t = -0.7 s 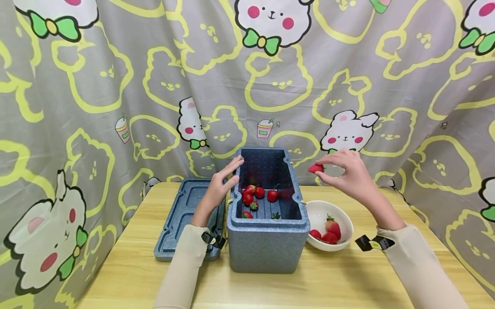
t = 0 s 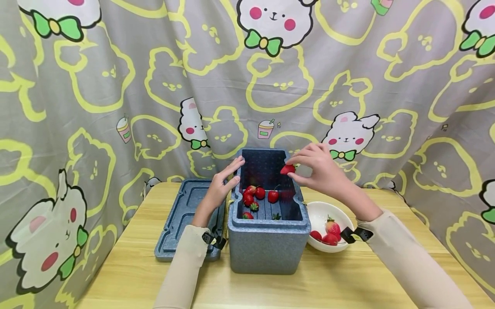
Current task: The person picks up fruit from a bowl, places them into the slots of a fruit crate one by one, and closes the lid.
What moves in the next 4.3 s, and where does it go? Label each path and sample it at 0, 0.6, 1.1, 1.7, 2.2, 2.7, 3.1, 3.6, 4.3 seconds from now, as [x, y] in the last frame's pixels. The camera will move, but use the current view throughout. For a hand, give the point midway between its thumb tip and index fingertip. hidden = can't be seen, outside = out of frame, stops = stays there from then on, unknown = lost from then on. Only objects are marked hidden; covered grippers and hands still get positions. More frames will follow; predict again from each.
small red strawberry: [288, 170] [280, 183] [276, 201] stops
round red strawberry: [316, 235] [316, 235] [316, 235] [316, 235] [316, 235] [316, 235] [316, 235] [313, 229] [313, 224]
right hand: [289, 171] [280, 185] [279, 184] [298, 176] [311, 194] [314, 222] [317, 234] [311, 234] [310, 230]

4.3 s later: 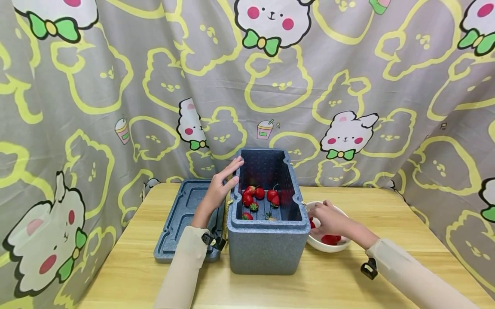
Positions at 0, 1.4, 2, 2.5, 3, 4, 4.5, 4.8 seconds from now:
round red strawberry: [312, 224] [318, 193] [318, 167] [293, 168] [275, 181] [261, 212] stops
right hand: [309, 230] [320, 196] [320, 170] [295, 170] [274, 183] [274, 178] [276, 178] [288, 174]

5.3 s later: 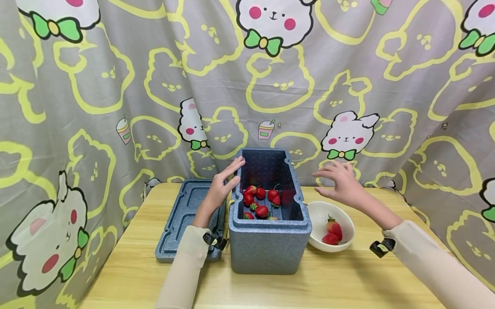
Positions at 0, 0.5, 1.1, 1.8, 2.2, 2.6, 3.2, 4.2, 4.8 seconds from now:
large strawberry with pale top: [334, 228] [334, 228] [334, 227] [326, 223] [324, 223] [325, 224] [318, 215] [312, 169] [291, 163]
right hand: [316, 184] [327, 213] [333, 230] [325, 227] [324, 227] [325, 227] [319, 219] [313, 172] [293, 165]

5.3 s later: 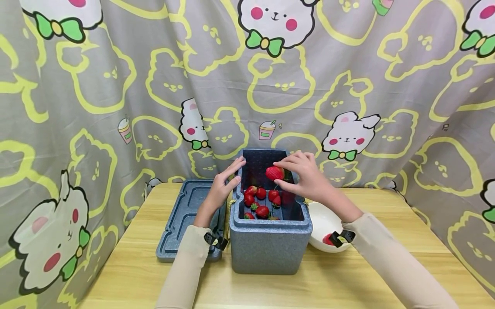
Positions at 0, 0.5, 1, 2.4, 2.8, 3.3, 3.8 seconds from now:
large strawberry with pale top: [275, 173] [270, 179] [263, 201] stops
right hand: [275, 175] [271, 181] [269, 180] [315, 195] [323, 222] [330, 240] [329, 236]

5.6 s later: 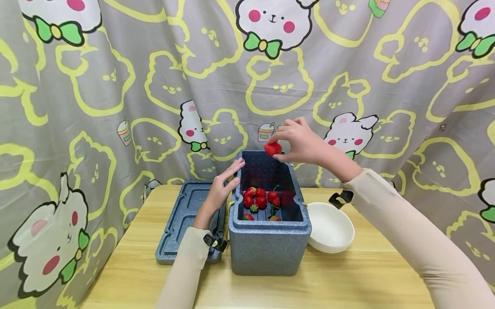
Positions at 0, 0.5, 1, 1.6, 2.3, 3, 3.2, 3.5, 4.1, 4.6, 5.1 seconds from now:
plump red strawberry: [272, 149] [261, 162] [260, 176] [265, 218] stops
blue-gray foam crate lid: [190, 221] [190, 221] [190, 221] [190, 221] [190, 221] [190, 221] [190, 221] [190, 221] [194, 220] [192, 220] [180, 191]
left hand: [242, 171] [242, 170] [241, 170] [242, 170] [241, 170] [181, 173] [172, 183] [169, 200] [174, 216] [171, 220] [153, 195]
right hand: [272, 153] [260, 167] [259, 177] [259, 172] [262, 166] [191, 184] [183, 191] [196, 204] [216, 221] [214, 225] [206, 204]

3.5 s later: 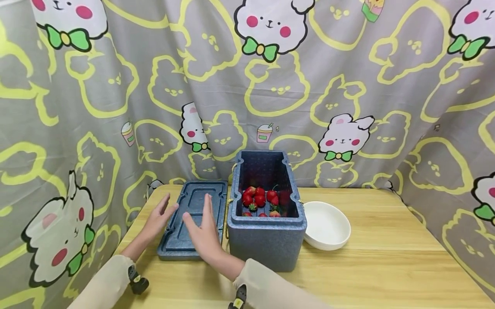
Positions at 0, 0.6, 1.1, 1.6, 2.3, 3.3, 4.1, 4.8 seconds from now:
blue-gray foam crate lid: [195, 218] [195, 217] [193, 218] [181, 189] [200, 146] [270, 134] [269, 114] [265, 115]
left hand: [171, 199] [176, 214] [172, 218] [156, 193] [171, 153] [232, 137] [230, 137] [227, 134]
right hand: [196, 201] [216, 219] [214, 223] [206, 202] [233, 164] [309, 149] [308, 139] [310, 136]

